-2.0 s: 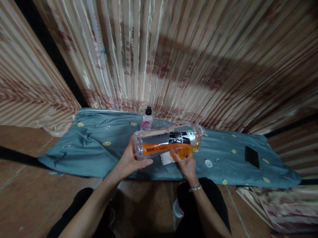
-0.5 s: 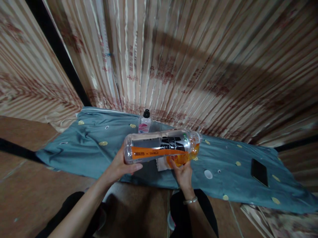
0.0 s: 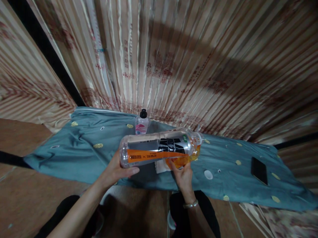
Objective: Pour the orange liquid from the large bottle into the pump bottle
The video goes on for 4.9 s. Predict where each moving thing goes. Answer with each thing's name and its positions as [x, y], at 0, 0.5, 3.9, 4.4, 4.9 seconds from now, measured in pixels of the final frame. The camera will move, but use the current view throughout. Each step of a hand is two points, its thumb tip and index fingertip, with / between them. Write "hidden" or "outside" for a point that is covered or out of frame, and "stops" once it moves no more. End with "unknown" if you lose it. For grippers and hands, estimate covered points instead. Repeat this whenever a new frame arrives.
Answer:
left hand: [140, 169]/[140, 136] [139, 173]/[139, 144] unknown

